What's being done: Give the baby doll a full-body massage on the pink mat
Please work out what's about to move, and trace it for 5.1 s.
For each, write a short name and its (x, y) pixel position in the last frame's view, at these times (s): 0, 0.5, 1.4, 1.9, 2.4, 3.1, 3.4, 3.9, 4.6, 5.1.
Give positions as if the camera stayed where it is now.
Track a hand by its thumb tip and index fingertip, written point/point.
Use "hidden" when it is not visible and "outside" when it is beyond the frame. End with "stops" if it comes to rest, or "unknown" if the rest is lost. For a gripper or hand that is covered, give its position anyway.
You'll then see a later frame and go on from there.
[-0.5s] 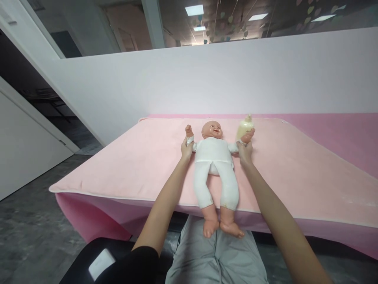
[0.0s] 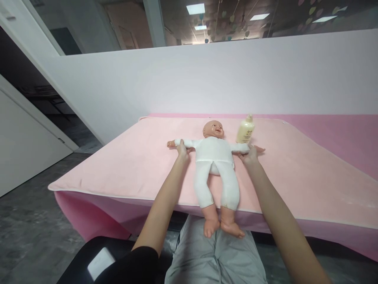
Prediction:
right hand: (248, 143)/(244, 142) (233, 145)/(234, 138) (234, 143)/(239, 140) (245, 144)/(243, 142) (231, 147)/(231, 140) (238, 143)/(243, 140) (247, 144)/(245, 142) (232, 150)/(228, 140) (232, 147)/(235, 141) unknown

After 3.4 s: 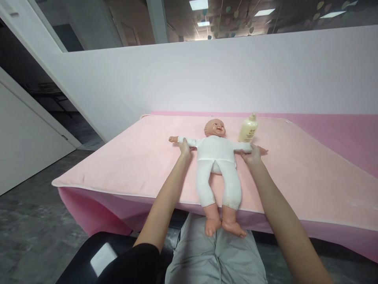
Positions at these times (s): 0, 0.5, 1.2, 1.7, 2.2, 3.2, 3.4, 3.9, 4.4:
right hand: (249, 144)/(248, 141) (234, 150)/(230, 139) (234, 146)/(237, 140) unknown

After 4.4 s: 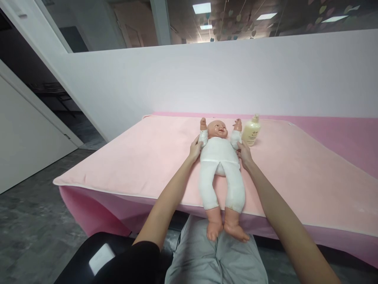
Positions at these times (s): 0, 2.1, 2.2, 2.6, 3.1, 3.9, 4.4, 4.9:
left hand: (202, 144)/(204, 136) (201, 147)/(202, 143) (202, 146)/(204, 141) (204, 142)/(205, 138) (202, 140)/(200, 146) (202, 145)/(200, 144) (204, 145)/(205, 142) (204, 142)/(204, 144)

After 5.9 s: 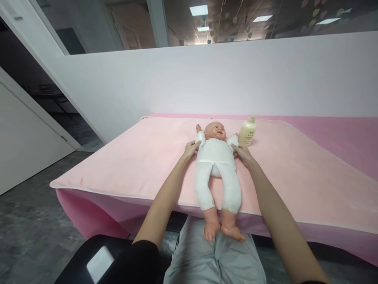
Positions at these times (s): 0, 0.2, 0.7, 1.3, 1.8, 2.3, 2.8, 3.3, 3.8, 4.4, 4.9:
left hand: (202, 141)/(200, 146) (203, 146)/(203, 142) (201, 147)/(200, 144) (199, 147)/(200, 143) (201, 140)/(200, 144) (201, 140)/(199, 145) (202, 140)/(199, 147) (202, 150)/(202, 145) (199, 147)/(200, 146) (202, 144)/(203, 142) (202, 140)/(196, 149)
right hand: (230, 144)/(232, 148) (230, 148)/(231, 146) (231, 150)/(232, 146) (235, 147)/(232, 141) (235, 148)/(235, 145) (230, 142)/(233, 149) (230, 143)/(233, 148) (231, 150)/(231, 147) (235, 151)/(233, 146) (232, 146)/(231, 146) (229, 143)/(232, 149)

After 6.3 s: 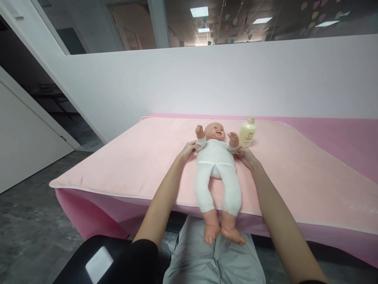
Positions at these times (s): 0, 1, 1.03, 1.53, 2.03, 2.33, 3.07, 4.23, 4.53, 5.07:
left hand: (201, 147)/(202, 144) (202, 142)/(197, 149) (202, 142)/(197, 149) (203, 149)/(203, 145) (201, 148)/(203, 145) (203, 145)/(203, 145) (203, 141)/(198, 148) (200, 148)/(202, 145) stops

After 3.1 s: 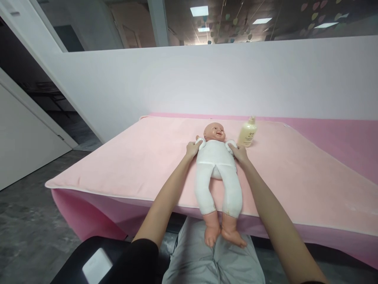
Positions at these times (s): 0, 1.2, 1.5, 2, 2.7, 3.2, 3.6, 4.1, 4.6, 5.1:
left hand: (203, 141)/(198, 149) (200, 149)/(202, 145) (203, 144)/(204, 143) (203, 141)/(203, 145) (203, 145)/(203, 144) (197, 150)/(202, 145) (202, 142)/(202, 144) (202, 141)/(199, 147) (202, 141)/(198, 148) (204, 147)/(204, 143)
right hand: (228, 145)/(230, 149) (236, 150)/(233, 147) (236, 150)/(233, 144) (233, 143)/(233, 146) (232, 146)/(232, 146) (234, 151)/(233, 147) (234, 149)/(233, 146) (232, 145)/(231, 147) (229, 144)/(231, 149) (231, 149)/(231, 147)

